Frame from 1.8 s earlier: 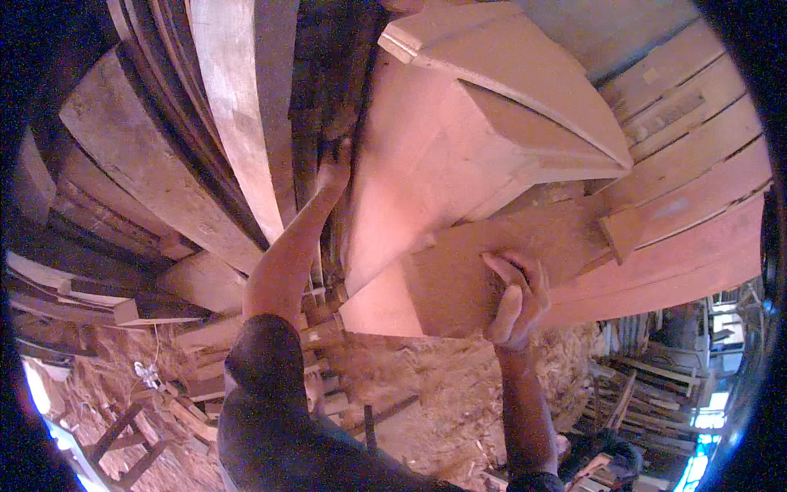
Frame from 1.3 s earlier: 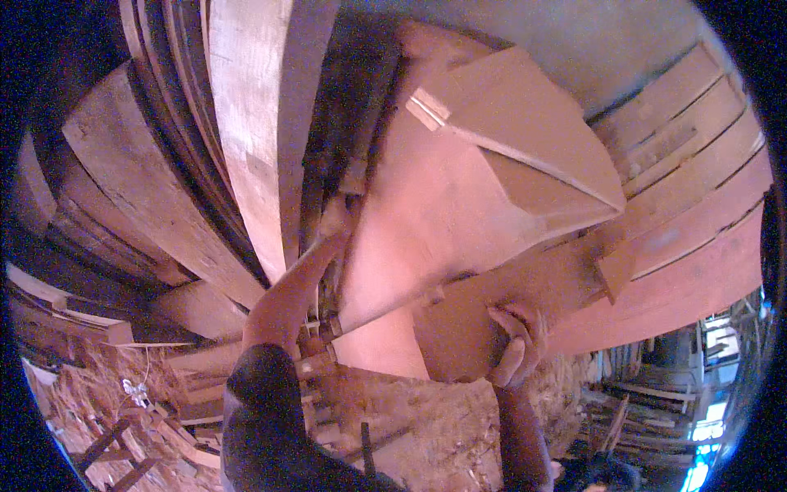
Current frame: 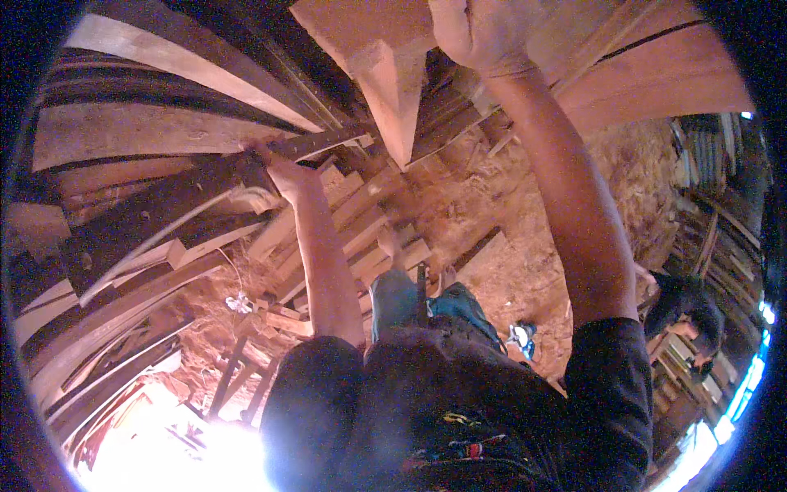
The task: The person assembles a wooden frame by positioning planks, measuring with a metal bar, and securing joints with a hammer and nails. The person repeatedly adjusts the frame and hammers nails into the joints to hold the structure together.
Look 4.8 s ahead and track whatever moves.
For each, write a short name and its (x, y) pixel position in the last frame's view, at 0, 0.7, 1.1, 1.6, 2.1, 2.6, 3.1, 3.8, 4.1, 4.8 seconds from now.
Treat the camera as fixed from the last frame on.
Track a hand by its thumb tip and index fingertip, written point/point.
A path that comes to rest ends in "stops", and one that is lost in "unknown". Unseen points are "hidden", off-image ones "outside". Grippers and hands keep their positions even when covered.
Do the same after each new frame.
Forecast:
long metal bar clamp: (228, 175) (225, 105) (172, 244) (293, 485) (443, 491) (410, 393) (383, 428) (330, 437) (322, 445) (326, 458)
left hand: (247, 143)/(262, 137) (244, 81)/(230, 82) (132, 252)/(163, 219) outside outside (426, 454)/(433, 434) (385, 459)/(390, 444) (423, 426)/(424, 422) (443, 410)/(444, 406) (400, 466)/(399, 463)
right hand: outside outside outside (417, 182)/(401, 155) (463, 330)/(454, 311) (489, 341)/(489, 335) (471, 380)/(475, 372) (383, 419)/(382, 411) (350, 430)/(355, 424) (326, 460)/(329, 455)

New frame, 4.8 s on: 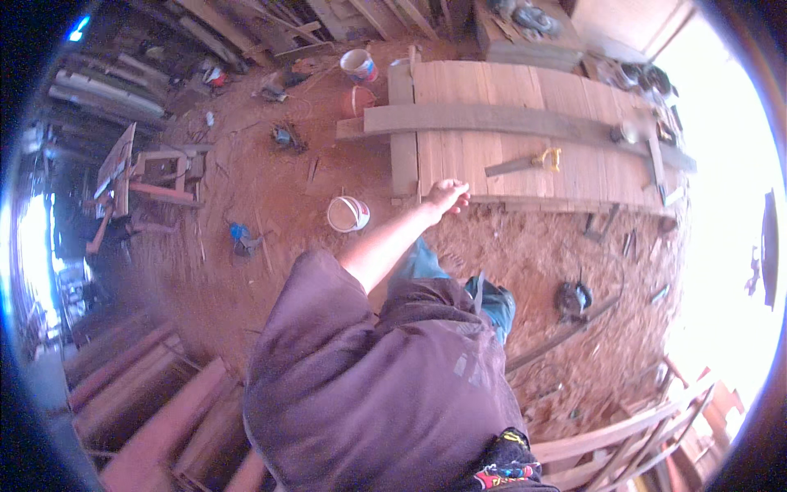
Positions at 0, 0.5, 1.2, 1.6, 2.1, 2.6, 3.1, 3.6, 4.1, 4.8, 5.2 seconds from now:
long metal bar clamp: (523, 360) (600, 332) (635, 328) (645, 338) (673, 351) (669, 382) (649, 435) (625, 461) (617, 454) (628, 429) (619, 444)
left hand: (466, 185)/(466, 190) (485, 213)/(484, 218) (579, 194)/(573, 195) (668, 169)/(661, 171) (672, 216)/(663, 214) (692, 276)/(685, 273) (695, 387)/(692, 387) (680, 386)/(680, 386) (676, 390)/(675, 386) (663, 385)/(660, 380) (661, 389)/(658, 385)
right hand: (517, 369)/(500, 371) (596, 336)/(582, 340) (620, 330)/(608, 327) (636, 321)/(628, 314) (672, 339)/(668, 328) (677, 359)/(676, 349) (661, 416)/(662, 404) (625, 464)/(628, 454) (619, 454)/(620, 446) (650, 409)/(640, 403) (662, 386)/(655, 379)

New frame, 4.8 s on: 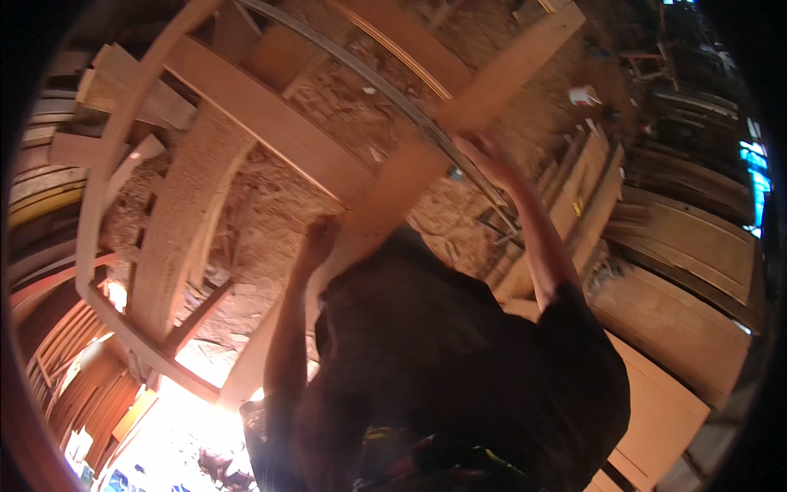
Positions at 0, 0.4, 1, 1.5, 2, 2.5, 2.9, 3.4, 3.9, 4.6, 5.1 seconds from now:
long metal bar clamp: (387, 92) (347, 64) (390, 112) (389, 106) (368, 96) (373, 94) (352, 64) (324, 30) (293, 3) stops
left hand: (339, 220)/(340, 219) (334, 212)/(333, 213) (360, 161)/(351, 138) (401, 129)/(410, 119) (397, 135)/(404, 131) (411, 136)/(416, 131) (403, 74)/(391, 48) (348, 23)/(334, 27) (366, 37)/(343, 41) (368, 44)/(343, 43) (362, 43)/(337, 38)
right hand: (460, 140)/(459, 135) (465, 185)/(465, 180) (493, 186)/(481, 184) (530, 210)/(519, 206) (542, 234)/(526, 230) (511, 225)/(497, 221) (532, 169)/(531, 170) outside outside outside outside

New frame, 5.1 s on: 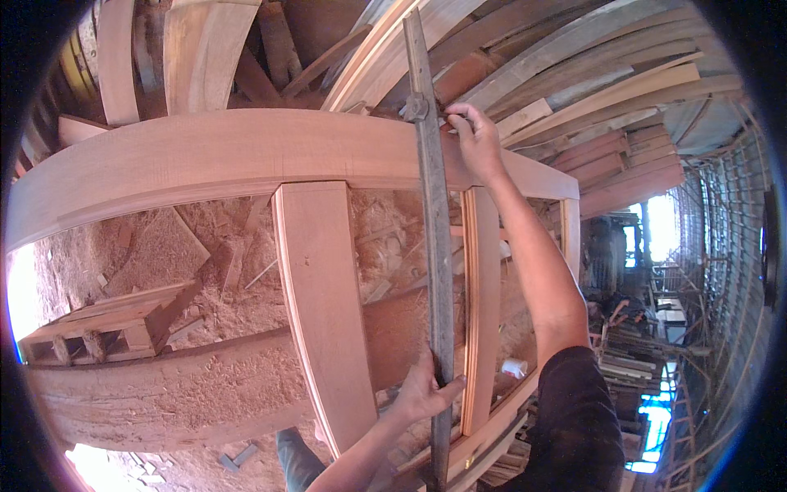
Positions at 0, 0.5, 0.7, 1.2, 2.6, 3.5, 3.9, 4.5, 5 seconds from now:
long metal bar clamp: (440, 277) (438, 279) (444, 274) (444, 272) (428, 295) (409, 368) (426, 419) (413, 457) (407, 442)
left hand: (463, 379)/(435, 336) (460, 377)/(433, 340) (463, 383)/(432, 346) (464, 382)/(428, 350) (454, 375)/(429, 338) (439, 396)/(420, 382) (441, 396)/(425, 369) (415, 463)/(424, 457) (414, 461)/(423, 455)
right hand: (453, 115)/(449, 111) (442, 113)/(439, 106) (443, 87)/(441, 81) (446, 74)/(443, 62) (462, 255)/(454, 231) (426, 448)/(428, 430) (442, 453)/(437, 431) outside outside

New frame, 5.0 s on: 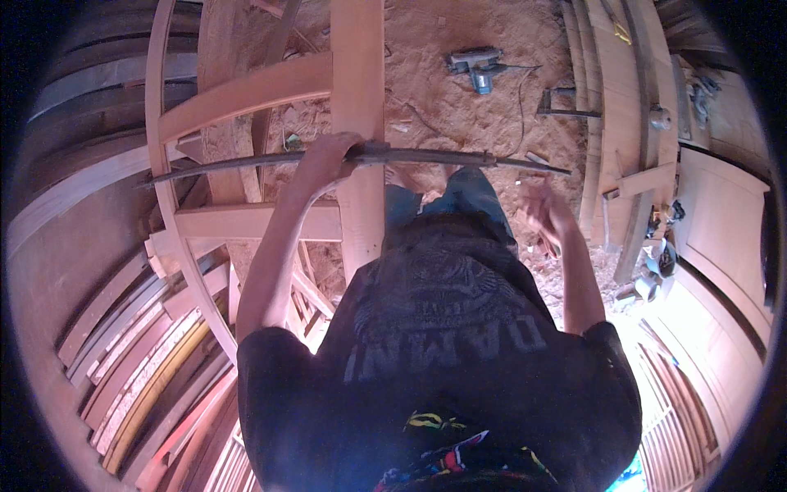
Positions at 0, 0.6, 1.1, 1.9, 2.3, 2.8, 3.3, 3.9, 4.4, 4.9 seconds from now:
long metal bar clamp: (344, 155) (331, 158) (327, 168) stops
right hand: (543, 178)/(522, 187) (555, 129)/(529, 131) (558, 158)/(551, 176) (558, 133)/(539, 135) (530, 192)/(523, 192) (539, 172)/(525, 182) (550, 158)/(532, 161) (582, 119)/(549, 121) (585, 120)/(548, 126) (574, 121)/(540, 124)

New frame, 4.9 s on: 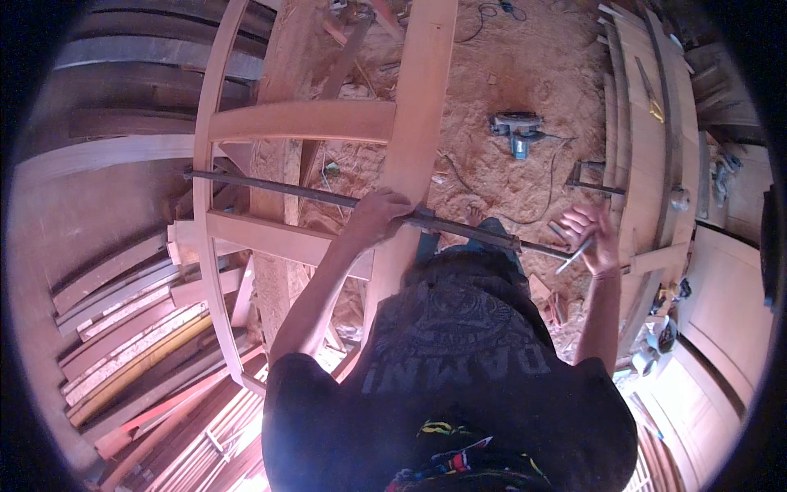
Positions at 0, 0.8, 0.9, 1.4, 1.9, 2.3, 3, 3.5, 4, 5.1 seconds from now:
long metal bar clamp: (375, 209) (382, 202) (380, 200) (380, 205) (396, 204) (385, 195) (381, 195) (381, 201) (342, 191) (368, 197)
left hand: (401, 220)/(410, 208) (407, 219)/(418, 205) (407, 214)/(417, 201) (404, 223)/(414, 198) (412, 217)/(421, 193) (427, 220)/(435, 197) (419, 218)/(427, 195) (400, 199)/(386, 168) (366, 183)/(358, 195) (358, 200)/(347, 202)
right hand: (601, 207)/(570, 206) (593, 213)/(579, 223) (594, 205)/(581, 216) (626, 226)/(593, 237) (599, 233)/(574, 232) (579, 253)/(578, 235) (574, 231)/(566, 231) (565, 235)/(562, 223) (560, 222)/(563, 218) (567, 223)/(576, 205)

